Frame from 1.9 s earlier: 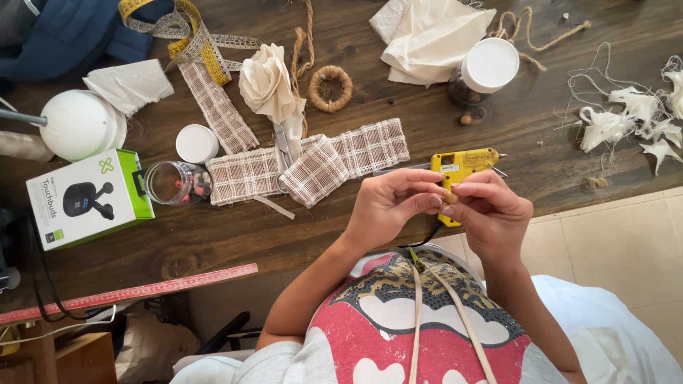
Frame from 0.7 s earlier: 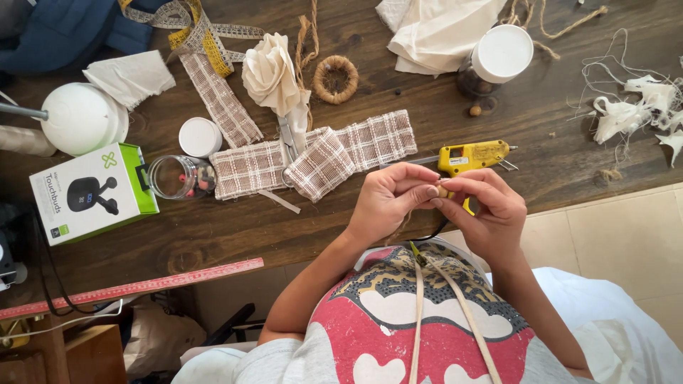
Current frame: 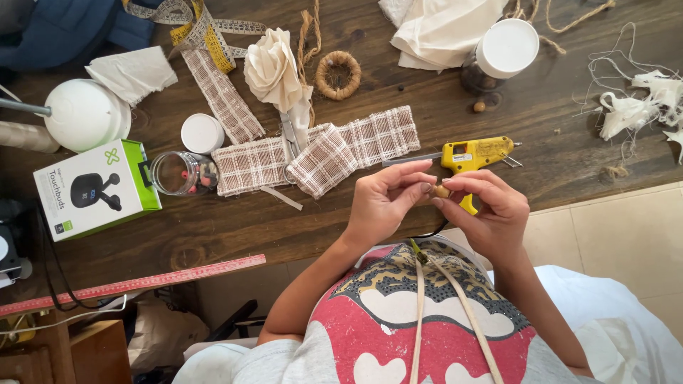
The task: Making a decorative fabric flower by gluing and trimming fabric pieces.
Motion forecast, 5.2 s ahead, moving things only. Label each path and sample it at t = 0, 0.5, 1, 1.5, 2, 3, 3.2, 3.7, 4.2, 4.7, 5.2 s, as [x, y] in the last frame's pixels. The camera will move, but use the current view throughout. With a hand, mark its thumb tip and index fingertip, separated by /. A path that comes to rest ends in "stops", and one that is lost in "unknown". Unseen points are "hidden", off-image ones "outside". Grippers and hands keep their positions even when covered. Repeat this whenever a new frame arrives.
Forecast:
wooden bead: [442, 191] [442, 191] [444, 191] [450, 191] [450, 194] [454, 194] [455, 193] [437, 191] [432, 189] [433, 185] [426, 185]
left hand: [429, 187]/[432, 163] [434, 191]/[434, 176] [434, 189]/[426, 177] [439, 190]/[427, 176] [434, 189]/[440, 194] [440, 192]/[445, 189] [439, 194]/[446, 192] [430, 195]/[439, 180] [430, 193]/[438, 179] [430, 191]/[435, 177] [426, 192]/[429, 177]
right hand: [435, 200]/[447, 185] [439, 203]/[449, 185] [441, 203]/[450, 186] [443, 199]/[455, 185] [444, 202]/[454, 189] [450, 197]/[457, 185] [450, 197]/[455, 184] [433, 194]/[438, 185] [444, 190]/[438, 182] [448, 185]/[446, 184] [444, 188]/[441, 169]

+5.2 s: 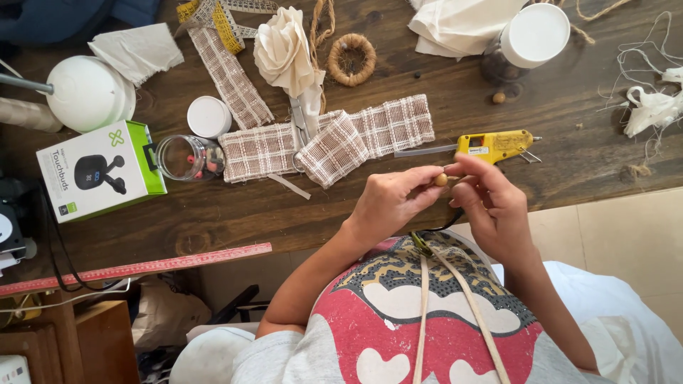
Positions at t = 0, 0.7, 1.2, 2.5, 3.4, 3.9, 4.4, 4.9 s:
wooden bead: [441, 180] [439, 176] [446, 159] [456, 160] [467, 144] [463, 140] [466, 144] hidden
short thin piece of twine: [454, 178] [460, 165] hidden [447, 168] [442, 157] [434, 161] [434, 162] [407, 178]
left hand: [440, 187]/[444, 171] [442, 186]/[445, 161] [440, 162]/[440, 150] [443, 174]/[446, 174] [427, 167]/[429, 167] [426, 169]/[426, 167] [422, 171]/[424, 170] [396, 178]/[397, 179]
right hand: [459, 184]/[457, 164] [489, 160]/[484, 160] [430, 186]/[435, 177] [450, 167]/[446, 147] [460, 148]/[456, 140] [454, 147]/[452, 129] [456, 151]/[457, 135] [420, 180]/[416, 177]

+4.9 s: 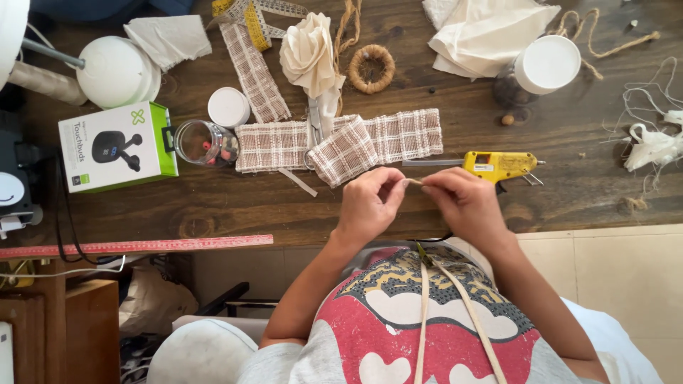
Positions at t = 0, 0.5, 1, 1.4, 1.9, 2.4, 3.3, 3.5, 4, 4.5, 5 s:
short thin piece of twine: [414, 182] [406, 199] [410, 186] [420, 184] stops
cream fabric flower: [309, 53] [315, 50] [383, 58] [452, 126] [466, 97] [446, 79] stops
metal scissors: [315, 124] [315, 124] [315, 124] [315, 124] [315, 124] [307, 94] [267, 54] hidden hidden hidden hidden
small white fabric scrap: [330, 102] [330, 102] [330, 102] [330, 102] [330, 102] [325, 89] [266, 5] outside [241, 15] stops
thick jute rope: [347, 30] [347, 30] [347, 30] [347, 30] [347, 30] [347, 30] [335, 14] outside [287, 9] stops
thin fabric offcut: [299, 182] [299, 182] [299, 182] [299, 182] [299, 182] [299, 182] [299, 182] [299, 182] [307, 186] [169, 186] [186, 108]
yellow measuring tape: [250, 16] [250, 16] [250, 16] [250, 16] [250, 16] [250, 16] [250, 16] outside outside stops
left hand: [403, 181]/[404, 183] [310, 43]/[297, 58] [361, 82]/[346, 79] [436, 151]/[423, 147] [322, 160]/[313, 145] [332, 111]/[296, 93] [337, 100]/[341, 73] [317, 55]/[310, 23] [301, 139]/[317, 129] [189, 190]/[188, 192] [339, 150]/[335, 126]
right hand: [426, 187]/[423, 184] [426, 197]/[424, 196] [425, 188]/[427, 187] [442, 141]/[452, 122] [468, 104]/[464, 89] [360, 155]/[354, 111] [366, 157]/[360, 137] [368, 156]/[357, 136] [381, 144]/[370, 126] [377, 133]/[364, 124] [377, 127]/[369, 97]

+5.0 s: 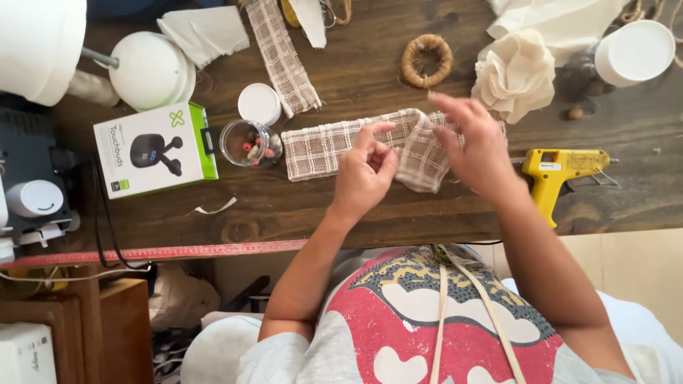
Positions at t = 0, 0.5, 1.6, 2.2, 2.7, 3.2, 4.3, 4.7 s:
wooden bead: [498, 188] [498, 188] [498, 188] [498, 188] [498, 188] [498, 188] [475, 180] [465, 177]
short thin piece of twine: [476, 187] [476, 187] [476, 187] [476, 187] [476, 187] [476, 187] [462, 182] [455, 180]
cream fabric flower: [514, 74] [514, 74] [514, 74] [514, 74] [507, 83] [525, 63] stops
long folded plaid fabric strip: [397, 147] [384, 141] [391, 157] [390, 168] [394, 174] [391, 174] [358, 170] [358, 170]
left hand: [396, 154]/[393, 129] [234, 195]/[229, 196] [375, 179]/[366, 154] [470, 167]/[467, 153] [457, 153]/[455, 140] [441, 165]/[437, 128] [479, 204]/[474, 201] [454, 186]/[453, 184]
right hand: [436, 129]/[431, 97] [409, 175]/[401, 159] [488, 149]/[485, 140] [465, 177]/[466, 171] [521, 77]/[522, 76] [487, 133]/[498, 126] [486, 204]/[483, 199] [457, 185]/[457, 167]

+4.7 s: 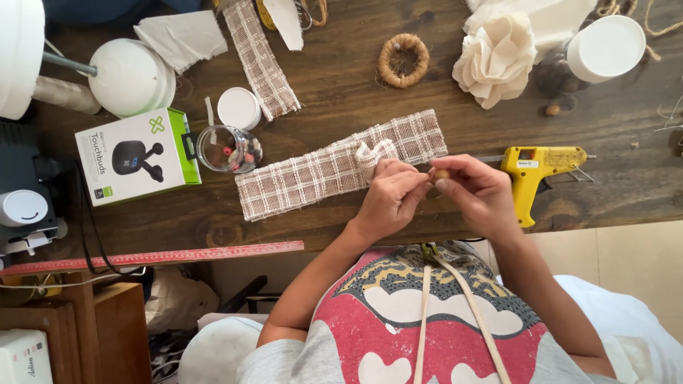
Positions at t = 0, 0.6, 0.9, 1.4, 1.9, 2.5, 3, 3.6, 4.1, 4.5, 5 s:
wooden bead: [441, 175] [563, 140] [569, 114] hidden hidden hidden hidden hidden hidden hidden hidden
short thin piece of twine: [430, 178] [530, 137] [535, 128] hidden hidden hidden hidden hidden hidden hidden hidden
cream fabric flower: [495, 58] [504, 59] [496, 67] [483, 108] [482, 151] [422, 149] [437, 139] [409, 142] [380, 159] [400, 155] [404, 161]
left hand: [429, 185]/[430, 182] [502, 67]/[501, 38] [495, 68]/[481, 71] [472, 118]/[492, 96] [458, 167]/[455, 132] [421, 170]/[414, 151] [419, 147]/[424, 146] [407, 150]/[405, 145] [382, 174]/[377, 167] [391, 167]/[388, 171] [395, 169]/[390, 170]
right hand: [434, 183]/[433, 165] [541, 137]/[539, 134] [545, 121]/[549, 110] [475, 122]/[492, 97] [461, 140]/[471, 114] [435, 169]/[437, 140] [442, 159]/[442, 154] [415, 147]/[428, 146] [393, 176]/[405, 176] [404, 172]/[419, 161] [407, 180]/[409, 170]

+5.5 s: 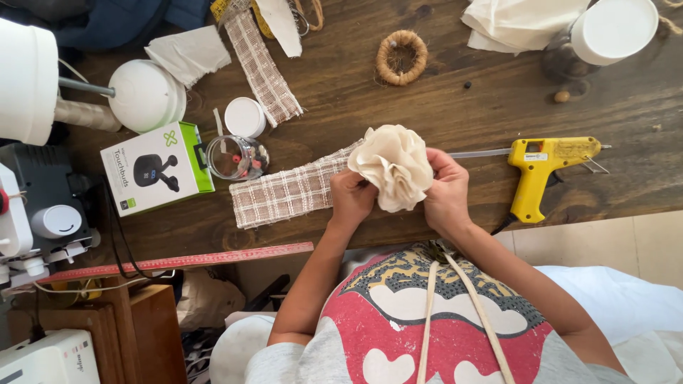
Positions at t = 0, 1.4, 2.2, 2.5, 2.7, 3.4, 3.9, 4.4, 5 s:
wooden bead: hidden [409, 200] [385, 172] [378, 162] [380, 169] [382, 175] [384, 173] [379, 165] [371, 184]
short thin piece of twine: hidden [412, 210] [393, 170] [387, 157] [396, 161] [394, 162] [394, 164] hidden hidden
cream fabric flower: [392, 166] [354, 174] [344, 167] [334, 175] [329, 176] [326, 177] [326, 176] [321, 171] [308, 141]
left hand: [381, 177]/[378, 178] [365, 167]/[359, 156] [362, 167]/[353, 153] [357, 174]/[346, 160] [356, 173]/[344, 158] [352, 171]/[338, 155] [349, 173]/[334, 157] [339, 187]/[324, 169] [333, 166]/[331, 162]
right hand: [400, 166]/[412, 150] [418, 192]/[419, 184] [380, 177]/[382, 166] [385, 169]/[386, 165] [383, 169]/[381, 167] [395, 163]/[379, 162] [392, 177]/[381, 161] [388, 161]/[383, 156] [380, 177]/[376, 173]

